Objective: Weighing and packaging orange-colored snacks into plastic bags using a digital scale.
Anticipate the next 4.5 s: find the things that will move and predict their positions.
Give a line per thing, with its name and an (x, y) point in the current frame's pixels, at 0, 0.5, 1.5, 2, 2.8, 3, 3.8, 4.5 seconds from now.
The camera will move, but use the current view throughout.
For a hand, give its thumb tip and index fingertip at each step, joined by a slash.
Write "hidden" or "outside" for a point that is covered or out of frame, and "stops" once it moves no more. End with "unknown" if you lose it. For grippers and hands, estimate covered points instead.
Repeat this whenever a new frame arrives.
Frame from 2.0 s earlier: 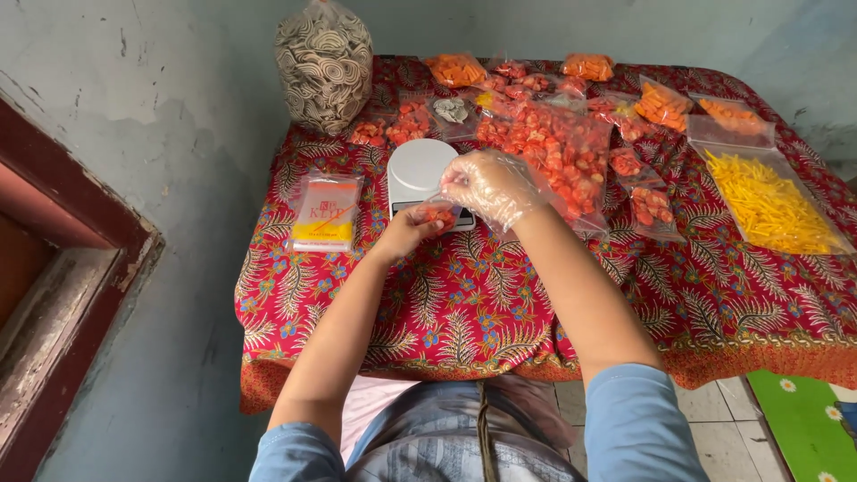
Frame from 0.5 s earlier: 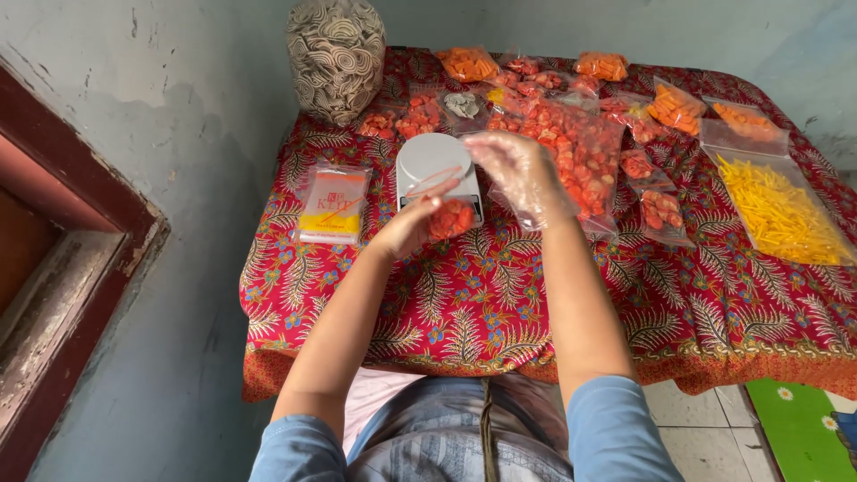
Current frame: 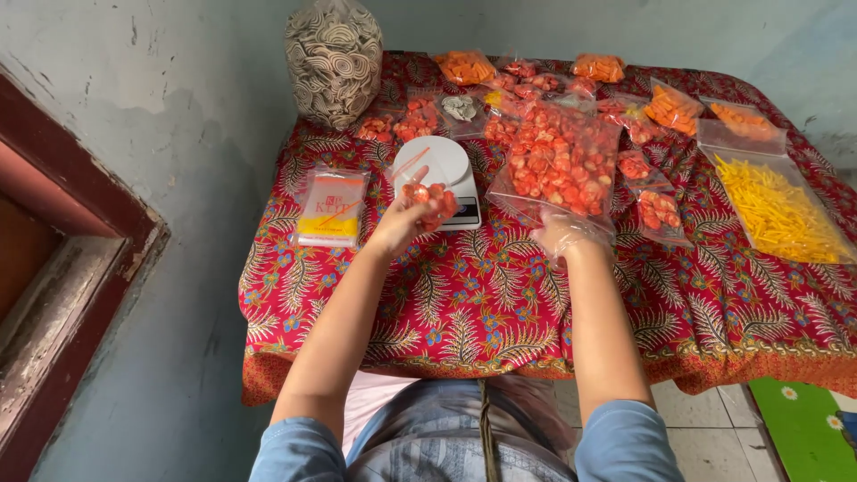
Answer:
small clear zip bag of red-orange snacks: (426, 195) (429, 197) (426, 197) (429, 198) (442, 214) (445, 215) (456, 218) (453, 216)
left hand: (436, 205)/(423, 169) (427, 191)/(428, 170) (433, 205)/(416, 172) (437, 215)/(427, 175) (453, 223)/(456, 205) (459, 224)/(460, 214) (458, 232)/(463, 205) (457, 229)/(462, 206)
right hand: (535, 231)/(544, 213) (554, 209)/(555, 171) (538, 190)/(542, 180) (536, 204)/(540, 200) (506, 201)/(507, 200) (495, 198)/(494, 197) (488, 199)/(486, 192) (492, 199)/(506, 168)

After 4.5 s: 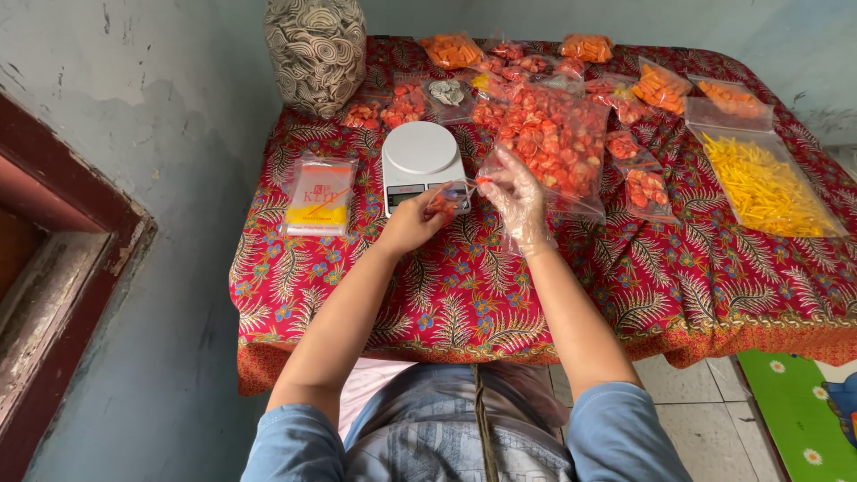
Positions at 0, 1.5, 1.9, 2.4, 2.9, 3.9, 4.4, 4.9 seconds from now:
small clear zip bag of red-orange snacks: (442, 204) (396, 175) (399, 176) (400, 176) (401, 175) (407, 182) (414, 188) (431, 208)
red-orange snack piece: hidden hidden hidden hidden hidden (522, 181) (490, 180) (491, 176)
left hand: (446, 217)/(450, 193) (413, 183)/(393, 158) (413, 182)/(397, 159) (414, 184)/(402, 158) (418, 185)/(409, 160) (406, 190)/(407, 172) (405, 185)/(399, 176) (421, 193)/(423, 189)
right hand: (479, 185)/(493, 152) (535, 207)/(529, 199) (509, 189)/(513, 166) (505, 176)/(511, 175) (505, 179)/(510, 174) (513, 184)/(526, 179) (480, 185)/(479, 189) (482, 182)/(485, 189)

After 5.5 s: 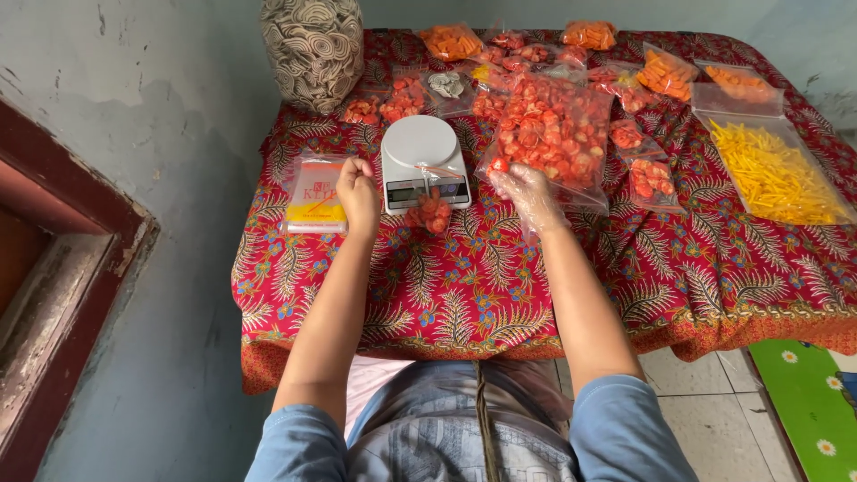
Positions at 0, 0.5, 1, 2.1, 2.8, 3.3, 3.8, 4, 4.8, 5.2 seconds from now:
small clear zip bag of red-orange snacks: (434, 206) (434, 206) (434, 206) (447, 203) (448, 206) (448, 207) (448, 204) (450, 201) (401, 166) (401, 172)
red-orange snack piece: (498, 166) (498, 166) (496, 167) (495, 166) (488, 175) (476, 178) hidden hidden hidden hidden
left hand: (363, 183)/(372, 175) (390, 166)/(373, 191) (359, 175)/(349, 191) (426, 196)/(417, 156) (435, 201)/(433, 164) (435, 202)/(435, 168) (430, 196)/(428, 165) (428, 195)/(425, 164) (415, 181)/(404, 163) (414, 180)/(399, 154)
right hand: (489, 174)/(492, 178) (487, 175)/(490, 179) (485, 175)/(489, 180) (486, 174)/(486, 177) (478, 183)/(485, 183) (479, 183)/(478, 185) (476, 186)/(481, 156) (460, 208)/(467, 162) (475, 192)/(477, 180) (505, 216)/(501, 182)

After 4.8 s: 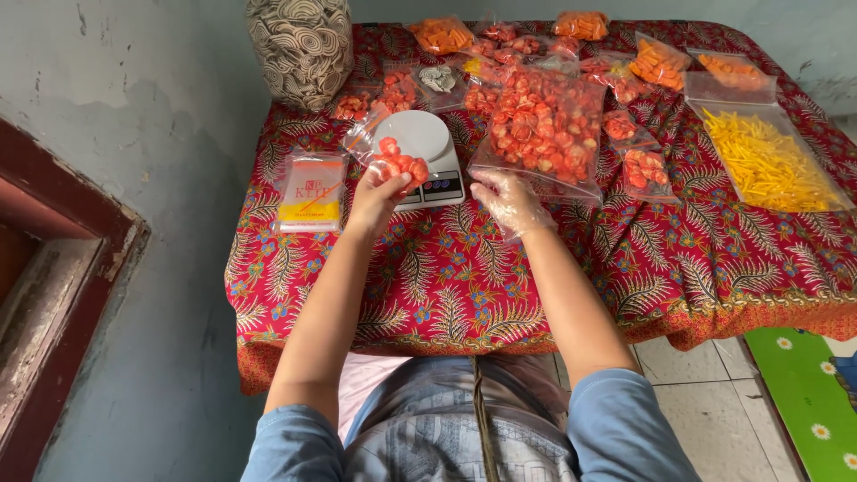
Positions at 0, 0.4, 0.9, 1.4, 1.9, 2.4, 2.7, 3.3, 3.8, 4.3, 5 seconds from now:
small clear zip bag of red-orange snacks: (394, 161) (393, 167) (393, 169) (396, 172) (395, 174) (398, 176) (395, 173) (403, 174) (437, 213) (443, 220) (388, 163)
red-orange snack piece: hidden hidden hidden hidden hidden hidden hidden hidden (492, 185) (471, 188) hidden
left hand: (408, 176)/(396, 158) (406, 175)/(392, 149) (406, 174)/(391, 149) (405, 171)/(390, 148) (398, 167)/(391, 150) (394, 164)/(394, 150) (412, 181)/(402, 157) (415, 181)/(409, 161) (437, 224)/(447, 190) (440, 238)/(452, 206) (403, 175)/(386, 143)
right hand: (468, 186)/(471, 174) (499, 209)/(495, 175) (526, 191)/(541, 162) (542, 173)/(536, 147) (526, 183)/(530, 174) (540, 152)/(545, 146) (533, 158)/(538, 149) (522, 164)/(527, 159) (497, 184)/(496, 179) (477, 181)/(474, 178) (462, 188)/(457, 174)

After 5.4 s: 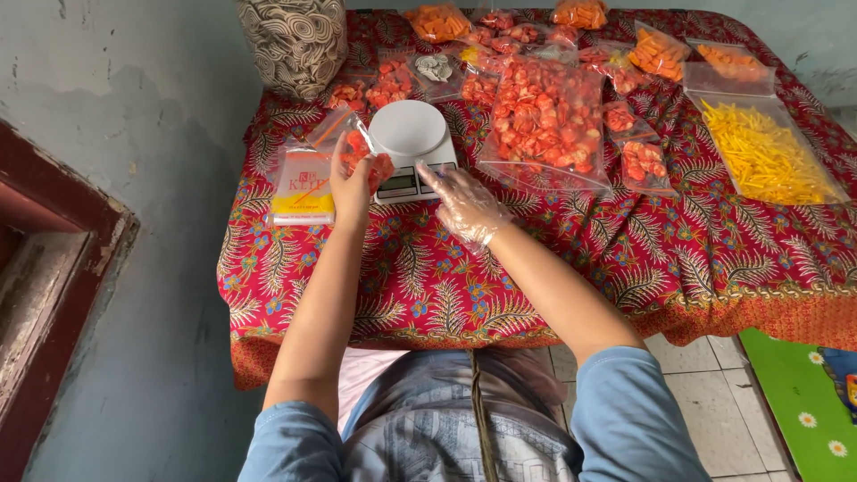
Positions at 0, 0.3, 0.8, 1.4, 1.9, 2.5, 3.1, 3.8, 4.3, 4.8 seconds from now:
small clear zip bag of red-orange snacks: (359, 154) (362, 154) (371, 152) (382, 147) (418, 127) (429, 120) (424, 137) (435, 132) stops
white digital kitchen scale: (412, 149) (412, 149) (412, 149) (412, 149) (412, 149) (412, 149) (404, 170) stops
left hand: (369, 155)/(342, 132) (370, 158)/(344, 133) (378, 158)/(347, 131) (398, 165)/(361, 126) (368, 153)/(346, 136) (371, 154)/(354, 150) (398, 179)/(358, 152) (419, 205)/(364, 145) (393, 166)/(349, 146) (414, 200)/(367, 145)
right hand: (447, 207)/(423, 163) (429, 206)/(409, 163) (435, 194)/(418, 148) (395, 139)/(397, 137) (433, 116)/(433, 116) (455, 116)/(455, 112) (448, 128)/(445, 127) (461, 129)/(460, 129) stops

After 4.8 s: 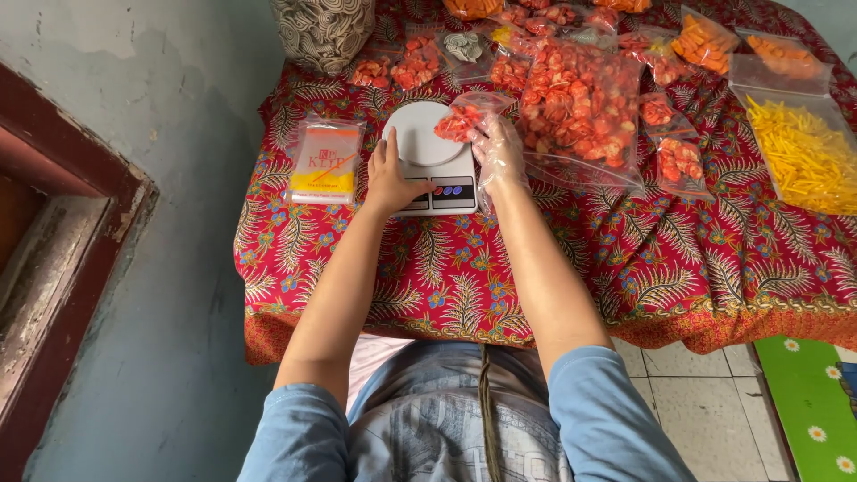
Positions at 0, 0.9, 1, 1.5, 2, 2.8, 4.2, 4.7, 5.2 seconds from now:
small clear zip bag of red-orange snacks: (463, 120) (466, 119) (470, 114) (474, 112) (478, 111) (476, 110) (466, 121) (467, 121) (447, 132)
white digital kitchen scale: (428, 158) (431, 153) (429, 147) (429, 139) (431, 135) (435, 141) (437, 160) stops
left hand: (434, 187)/(391, 128) (408, 165)/(394, 149) (405, 158)/(385, 141) (408, 155)/(393, 140) (411, 152)/(396, 134) (410, 152)/(402, 151) (444, 191)/(405, 125) (445, 195)/(430, 122) (448, 161)/(419, 113)
right hand: (489, 113)/(491, 113) (494, 115)/(493, 118) (498, 107)/(496, 112) (504, 99)/(497, 99) (507, 101)/(501, 105) (502, 106)/(501, 112) (491, 116)/(490, 117) (490, 116)/(488, 117) (466, 115)/(465, 112)

